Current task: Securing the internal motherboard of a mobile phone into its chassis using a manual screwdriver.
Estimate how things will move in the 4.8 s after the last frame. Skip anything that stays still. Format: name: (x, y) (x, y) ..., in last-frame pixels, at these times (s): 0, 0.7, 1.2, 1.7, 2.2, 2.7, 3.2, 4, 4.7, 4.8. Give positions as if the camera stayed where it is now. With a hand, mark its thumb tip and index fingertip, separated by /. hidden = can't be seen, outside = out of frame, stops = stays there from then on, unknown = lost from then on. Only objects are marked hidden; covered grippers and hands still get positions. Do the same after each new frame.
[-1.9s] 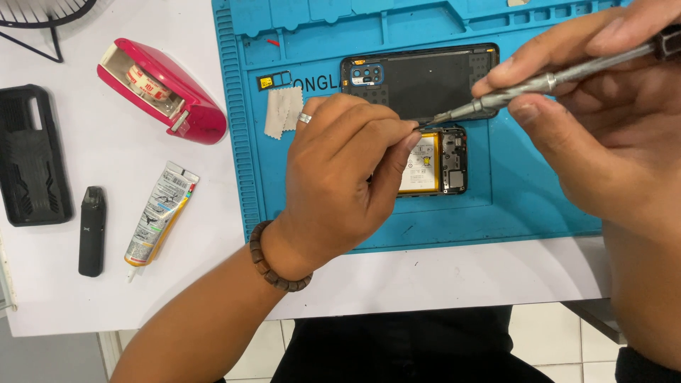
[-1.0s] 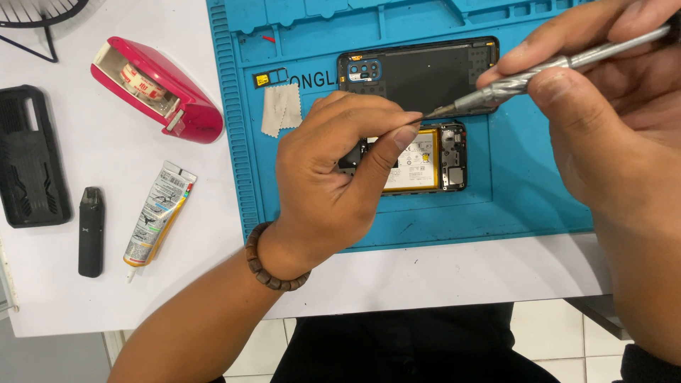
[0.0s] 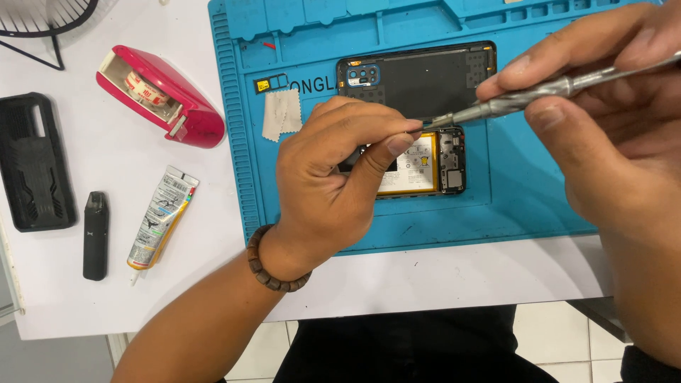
silver precision screwdriver: (555, 89) (561, 95) (561, 112) (567, 114) (565, 124) (561, 109) (540, 84) (509, 101) (489, 109) (491, 101)
left hand: (404, 136)/(415, 132) (404, 143)/(415, 134) (409, 144)/(417, 138) (419, 155)/(421, 150) (417, 149)/(418, 146) (427, 152)/(416, 122) (456, 236)/(439, 195) (454, 246)/(433, 199) stops
right hand: (544, 93)/(619, 61) (558, 94)/(634, 70) (551, 113)/(630, 94) (568, 101)/(590, 91) (549, 126)/(593, 108) (546, 105)/(626, 78) (511, 71)/(554, 41) (464, 103)/(496, 78) (469, 104)/(487, 89) (441, 101)/(498, 86)

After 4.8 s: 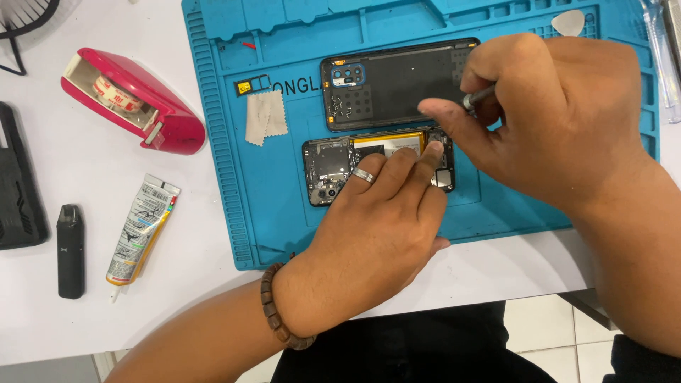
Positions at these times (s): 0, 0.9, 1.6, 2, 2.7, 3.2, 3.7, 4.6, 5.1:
silver precision screwdriver: (479, 98) (464, 109) (462, 106) (457, 111) (546, 54) (544, 67) (541, 82) (541, 104) (488, 123)
left hand: (443, 243)/(421, 198) (334, 103)/(336, 108) (347, 104)/(340, 117) (348, 102)/(337, 108) (338, 85)/(340, 89) (371, 120)/(362, 61) (386, 131)/(371, 84) (421, 159)/(411, 137) (428, 235)/(439, 179)
right hand: (429, 98)/(486, 82) (450, 108)/(464, 91) (438, 99)/(464, 83) (433, 105)/(449, 86) (500, 46)/(548, 24) (510, 68)/(586, 11) (493, 85)/(571, 35) (485, 116)/(536, 78) (463, 130)/(470, 106)

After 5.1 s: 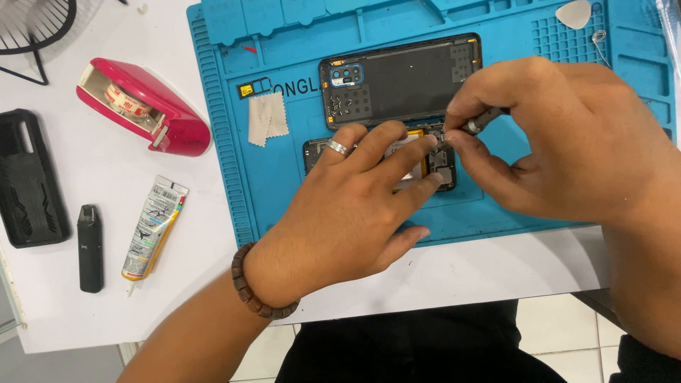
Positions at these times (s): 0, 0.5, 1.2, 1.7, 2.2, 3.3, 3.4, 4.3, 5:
silver precision screwdriver: (484, 119) (475, 128) (459, 146) (456, 141) (455, 150) (458, 143) (453, 144) (452, 142) (467, 147)
left hand: (427, 233)/(437, 177) (424, 232)/(435, 176) (425, 232)/(438, 170) (427, 232)/(438, 174) (425, 231)/(436, 174) (425, 234)/(437, 175) (425, 233)/(435, 175) (426, 235)/(435, 176) (431, 249)/(433, 180)
right hand: (460, 128)/(465, 102) (456, 132)/(458, 114) (428, 156)/(467, 135) (453, 134)/(475, 141) (424, 157)/(475, 149) (448, 141)/(472, 138) (440, 136)/(478, 145) (454, 135)/(476, 143) (435, 143)/(481, 139)

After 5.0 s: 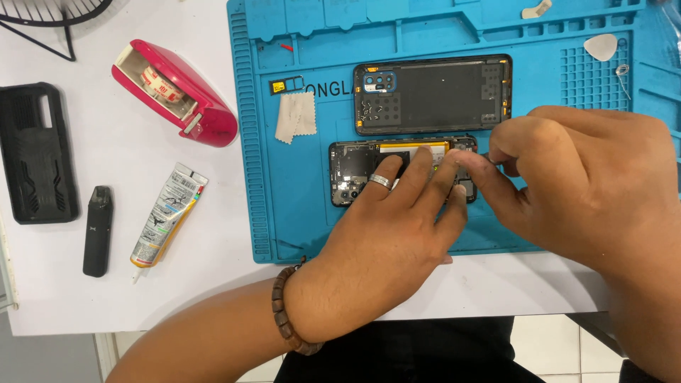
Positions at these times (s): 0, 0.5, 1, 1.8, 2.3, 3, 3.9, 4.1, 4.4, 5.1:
silver precision screwdriver: (496, 160) (497, 156) (511, 91) (523, 75) (541, 84) (537, 86) (553, 81) (556, 86) (553, 89) (561, 108)
left hand: (445, 258)/(457, 189) (448, 251)/(458, 187) (446, 205)/(448, 186) (448, 189)/(436, 169) (427, 145)/(426, 116) (423, 143)/(428, 147) (412, 130)/(418, 128) (410, 125)/(417, 124) (411, 128)/(423, 130) (400, 121)/(411, 119)
right hand: (464, 154)/(511, 153) (482, 148)/(506, 142) (486, 94)/(550, 80) (510, 65)/(574, 53) (548, 64)/(593, 41) (543, 69)/(592, 47) (568, 64)/(623, 46) (567, 70)/(628, 53) (559, 75)/(626, 56) (547, 103)/(626, 110)

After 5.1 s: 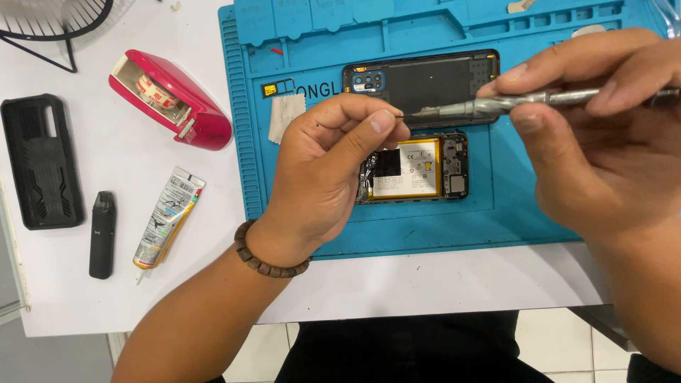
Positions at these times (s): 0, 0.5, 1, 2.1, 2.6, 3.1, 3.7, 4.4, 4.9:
silver precision screwdriver: (541, 101) (558, 115) (523, 132) (495, 148) (491, 145) (494, 147) (544, 126) (543, 132) (579, 127)
tiny screw: (399, 116) hidden hidden hidden hidden hidden hidden (437, 165) (430, 153)
left hand: (383, 120)/(394, 117) (423, 151)/(427, 140) (444, 201)/(454, 180) (439, 212)/(454, 177) (439, 213)/(455, 176) (440, 215)/(456, 177) (446, 185)/(439, 166) (430, 166)/(428, 170) (416, 151)/(424, 155)
right hand: (527, 96)/(602, 100) (547, 108)/(626, 96) (500, 120)/(516, 122) (459, 136)/(512, 147) (478, 138)/(501, 135) (459, 136)/(506, 134) (495, 123)/(542, 121) (505, 132)/(582, 110) (568, 114)/(612, 112)

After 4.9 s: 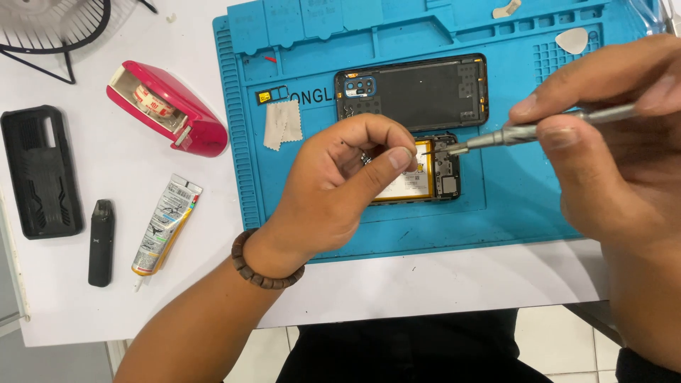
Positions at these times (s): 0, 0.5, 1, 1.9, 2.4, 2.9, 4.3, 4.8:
silver precision screwdriver: (559, 126) (555, 137) (543, 155) (510, 132) (503, 136) (491, 147) (488, 149) (495, 143)
tiny screw: (418, 154) (408, 152) (406, 145) hidden hidden hidden hidden hidden
left hand: (405, 152)/(413, 156) (397, 148)/(406, 158) (396, 144)/(405, 151) (431, 209)/(447, 177) (430, 212)/(447, 177) (431, 221)/(448, 183) (352, 122)/(347, 129) (351, 103)/(346, 118)
right hand: (548, 114)/(588, 111) (544, 133)/(641, 135) (510, 162)/(605, 174) (493, 127)/(503, 117) (485, 127)/(497, 119) (472, 140)/(508, 138) (463, 150)/(491, 127) (475, 150)/(488, 126)

